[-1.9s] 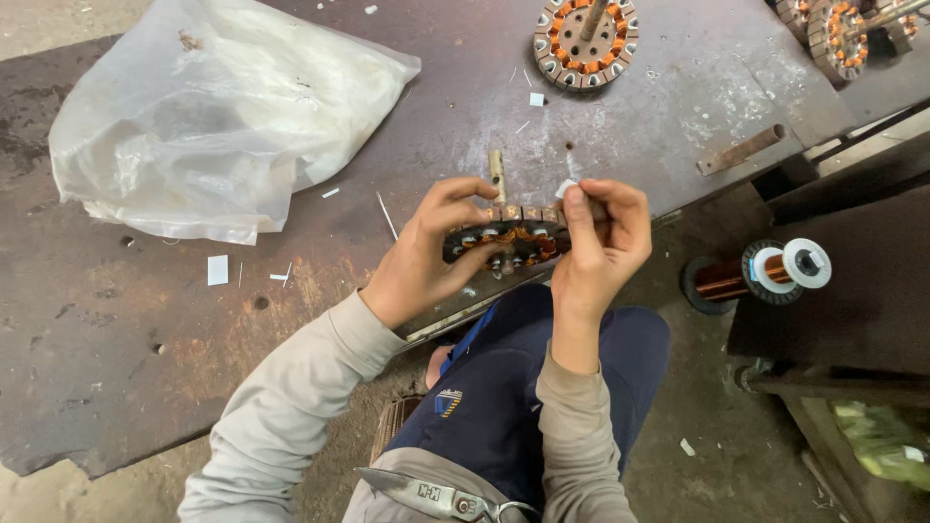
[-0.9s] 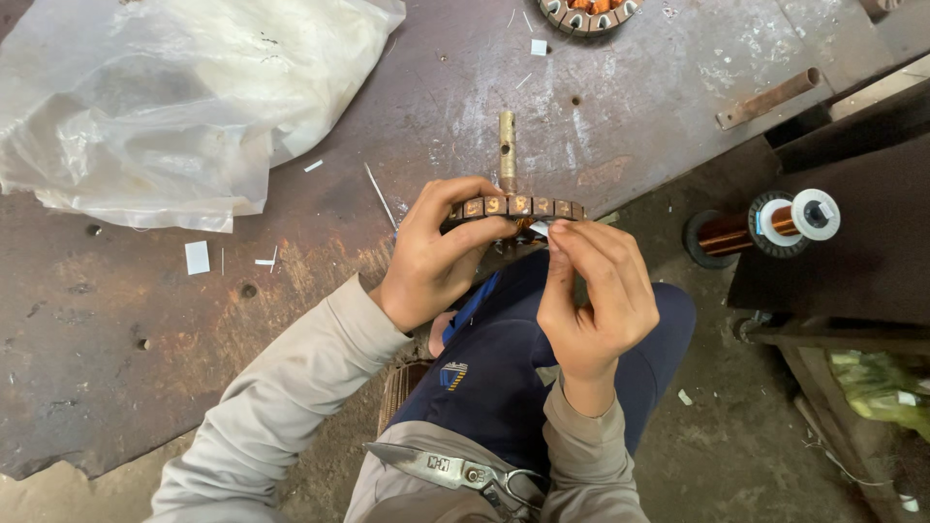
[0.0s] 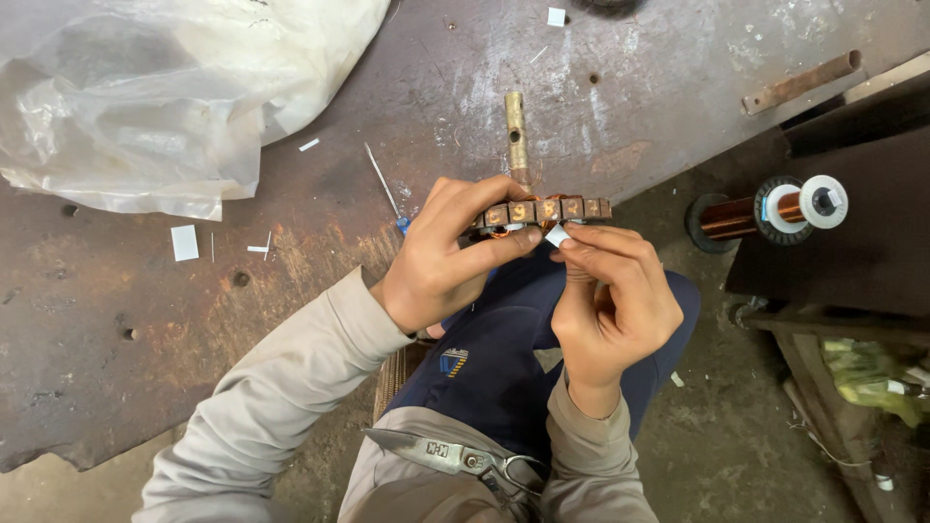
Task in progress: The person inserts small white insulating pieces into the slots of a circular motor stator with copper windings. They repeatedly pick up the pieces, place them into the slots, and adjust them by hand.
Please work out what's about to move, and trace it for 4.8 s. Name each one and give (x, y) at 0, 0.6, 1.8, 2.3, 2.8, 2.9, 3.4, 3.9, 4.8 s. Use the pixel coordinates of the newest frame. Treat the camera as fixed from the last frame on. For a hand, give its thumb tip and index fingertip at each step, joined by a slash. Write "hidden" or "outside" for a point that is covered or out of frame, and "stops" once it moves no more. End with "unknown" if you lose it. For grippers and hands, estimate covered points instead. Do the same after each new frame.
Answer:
circular motor stator with copper windings and shaft: (535, 214) (525, 216) (516, 209) (526, 211) (522, 212) (521, 212) (511, 211) stops
small white insulating piece: (557, 235) (552, 231) (540, 229) (550, 231) (545, 226) (545, 224) (539, 220) (541, 222) (549, 227)
left hand: (512, 249)/(537, 235) (510, 259)/(523, 239) (518, 232)/(522, 190) (528, 239)/(534, 193) (527, 239)/(530, 193) (525, 240)/(528, 193) (517, 235)/(520, 191) stops
right hand: (568, 235)/(574, 246) (581, 244)/(566, 237) (549, 230)/(555, 240) (556, 230)/(568, 243) (568, 238)/(556, 233) (569, 241)/(555, 233) (552, 243)/(538, 226) (544, 234)/(529, 217) (566, 230)/(564, 229)

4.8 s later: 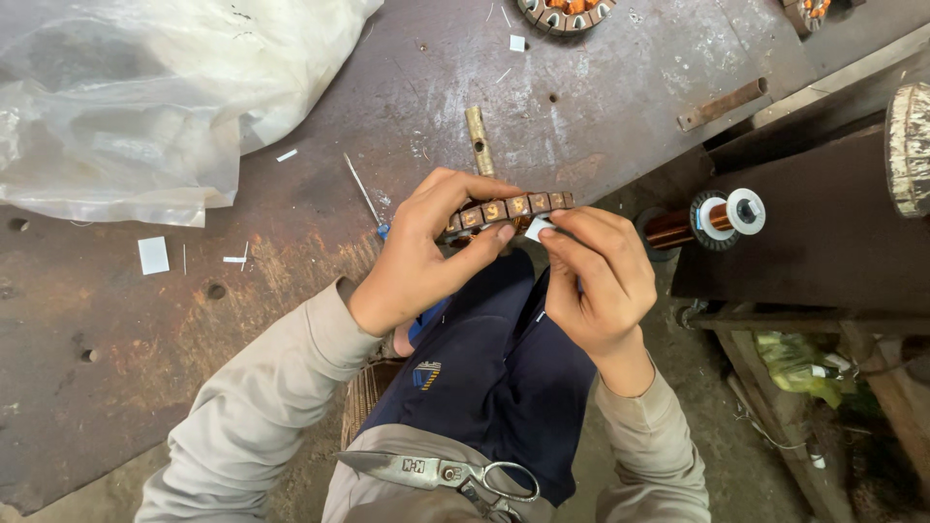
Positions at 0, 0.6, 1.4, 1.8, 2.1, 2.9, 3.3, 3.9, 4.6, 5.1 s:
circular motor stator with copper windings and shaft: (504, 214) (513, 227) (508, 230) (508, 229) (507, 230) (510, 241) (494, 232) (528, 270) (528, 256) (524, 202)
small white insulating piece: (538, 230) (538, 243) (534, 237) (534, 236) (534, 239) (523, 241) (518, 242) hidden hidden hidden
left hand: (505, 234)/(510, 193) (511, 253)/(519, 209) (513, 251)/(511, 210) (513, 253)/(510, 210) (515, 256)/(509, 210) (505, 271)/(523, 220) (524, 260)/(509, 209) (529, 298)/(530, 252) (506, 280)/(514, 237) (511, 198)/(504, 152)
right hand: (552, 232)/(554, 229) (546, 241)/(557, 243) (543, 253)/(534, 243) (542, 255)/(534, 243) (543, 252)/(535, 243) (538, 269)/(530, 252) (540, 246)/(559, 214) (519, 330)/(561, 240) (495, 297)/(553, 233) (533, 240)/(586, 144)

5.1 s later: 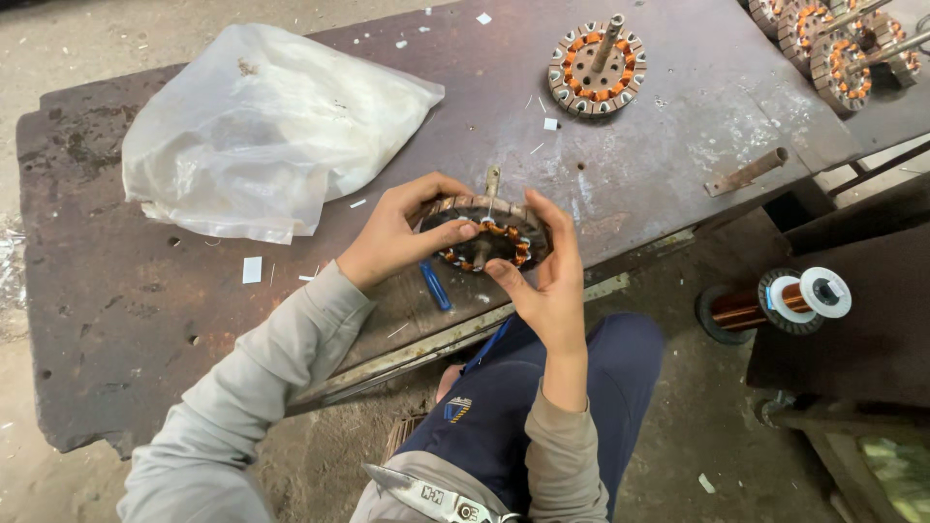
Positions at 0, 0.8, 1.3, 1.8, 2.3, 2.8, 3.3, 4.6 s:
circular motor stator with copper windings and shaft: (482, 237) (465, 233) (466, 231) (465, 231) (453, 226) (450, 225) (447, 234) (451, 245)
small white insulating piece: (551, 123) (551, 123) (551, 123) (570, 130) (592, 137) (528, 275) (496, 286) (513, 330)
left hand: (473, 234)/(473, 201) (463, 250)/(472, 214) (463, 247)/(467, 213) (467, 243)/(471, 210) (449, 240)/(457, 209) (428, 210)/(455, 206) (446, 251)/(452, 216) (451, 269)/(458, 227)
right hand: (484, 265)/(529, 193) (478, 253)/(494, 247) (495, 260)/(507, 244) (534, 119)/(550, 115) (575, 132)/(572, 115) (495, 243)/(511, 233) (474, 248)/(474, 240) (482, 259)/(493, 263)

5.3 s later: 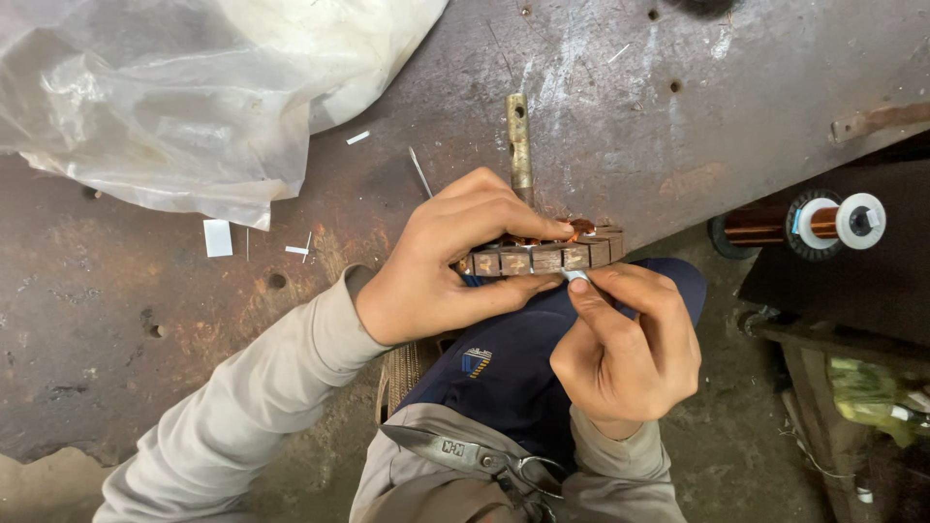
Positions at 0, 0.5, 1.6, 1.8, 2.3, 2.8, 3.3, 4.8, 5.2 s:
circular motor stator with copper windings and shaft: (538, 256) (543, 328) (601, 325) (595, 286) (571, 255) (572, 262) (623, 323) (550, 237) (547, 257)
small white insulating piece: (575, 275) (569, 280) (579, 295) (584, 294) hidden hidden hidden hidden hidden
left hand: (542, 286)/(559, 230) (544, 259)/(558, 204) (547, 284)/(540, 226) (550, 299)/(544, 239) (546, 330)/(561, 268) (549, 322)/(554, 266) (530, 193)/(525, 193) (495, 144)/(482, 122) (499, 123)/(497, 96)
right hand: (599, 281)/(587, 281) (584, 260)/(575, 258) (587, 349)/(613, 213) (543, 313)/(581, 226) (562, 348)/(599, 273) (550, 353)/(599, 266) (584, 300)/(609, 218) (718, 446)/(733, 368) (575, 211)/(585, 174)

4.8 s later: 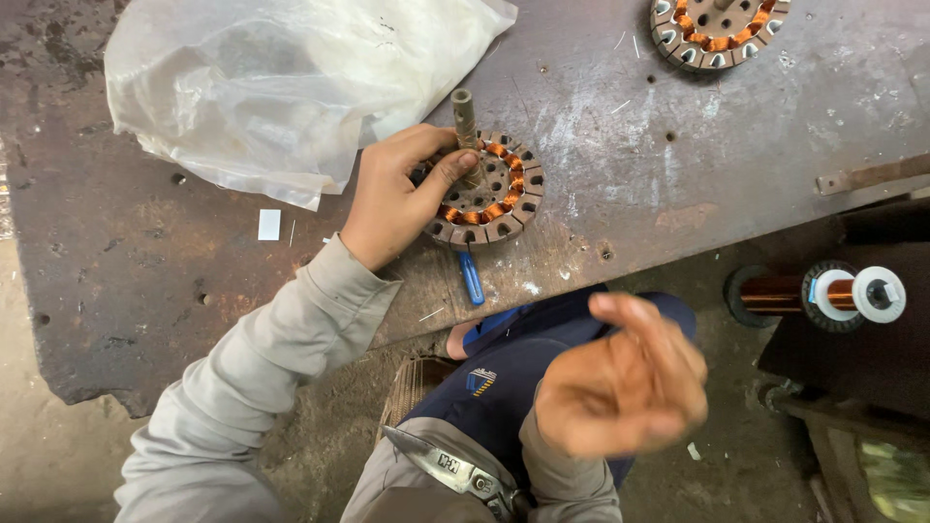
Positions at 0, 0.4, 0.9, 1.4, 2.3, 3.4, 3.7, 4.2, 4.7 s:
circular motor stator with copper windings and shaft: (482, 189) (481, 187) (479, 208) (525, 275) (407, 276) (416, 240) stops
white rectangular insulating piece: (269, 224) (269, 224) (269, 224) (269, 224) (281, 240) (273, 205) (280, 205) (293, 205) (352, 206)
large metal scissors: (475, 479) (475, 479) (475, 479) (475, 479) (475, 479) (475, 479) (469, 476) (485, 480) (444, 342)
left hand: (472, 160)/(462, 144) (471, 139)/(474, 124) (485, 136)/(489, 124) (527, 171)/(565, 182) (293, 256)/(272, 230) (274, 214)/(278, 196) (272, 214)/(273, 196) (294, 217)/(283, 188) (338, 227)/(328, 192)
right hand: (653, 409)/(661, 334) (538, 217)/(546, 186) (497, 249)/(524, 191) unknown

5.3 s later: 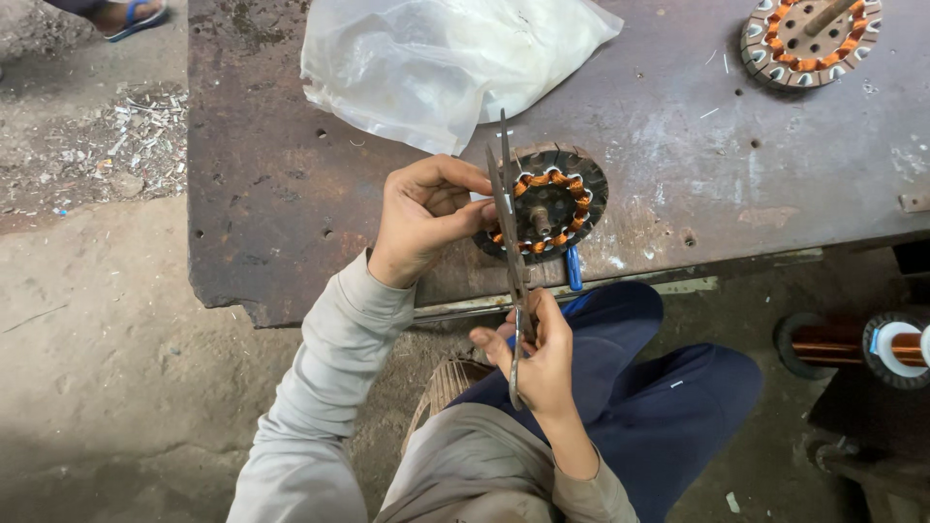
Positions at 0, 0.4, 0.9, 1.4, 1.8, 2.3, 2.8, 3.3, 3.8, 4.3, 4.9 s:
circular motor stator with copper windings and shaft: (542, 203) (542, 203) (542, 203) (542, 203) (542, 203) (542, 203) (542, 203) (542, 203) (541, 209) (551, 217) (544, 236)
white rectangular insulating piece: (484, 199) (480, 202) (477, 209) (476, 165) (478, 165) (477, 173) (467, 183) (520, 185) (546, 206) (570, 226) (544, 252)
large metal scissors: (517, 279) (514, 278) (513, 281) (718, 194) (669, 154) (659, 150) stops
left hand: (484, 207)/(483, 187) (484, 210)/(481, 191) (487, 219)/(484, 201) (467, 181)/(465, 153) (463, 174)/(467, 146) (468, 185)/(467, 162) (465, 186)/(444, 177) (466, 166)/(458, 149) (533, 245)/(547, 185) (540, 258)/(554, 200) (533, 263)/(539, 214)
right hand: (474, 335)/(512, 322) (497, 332)/(517, 336) (497, 333)/(523, 337) (655, 254)/(683, 264) (655, 215)/(692, 200) (496, 180)/(497, 157) (485, 184)/(480, 163) (513, 198)/(524, 179) (562, 209)/(572, 198) (568, 235)/(603, 200) (549, 260)/(567, 213)

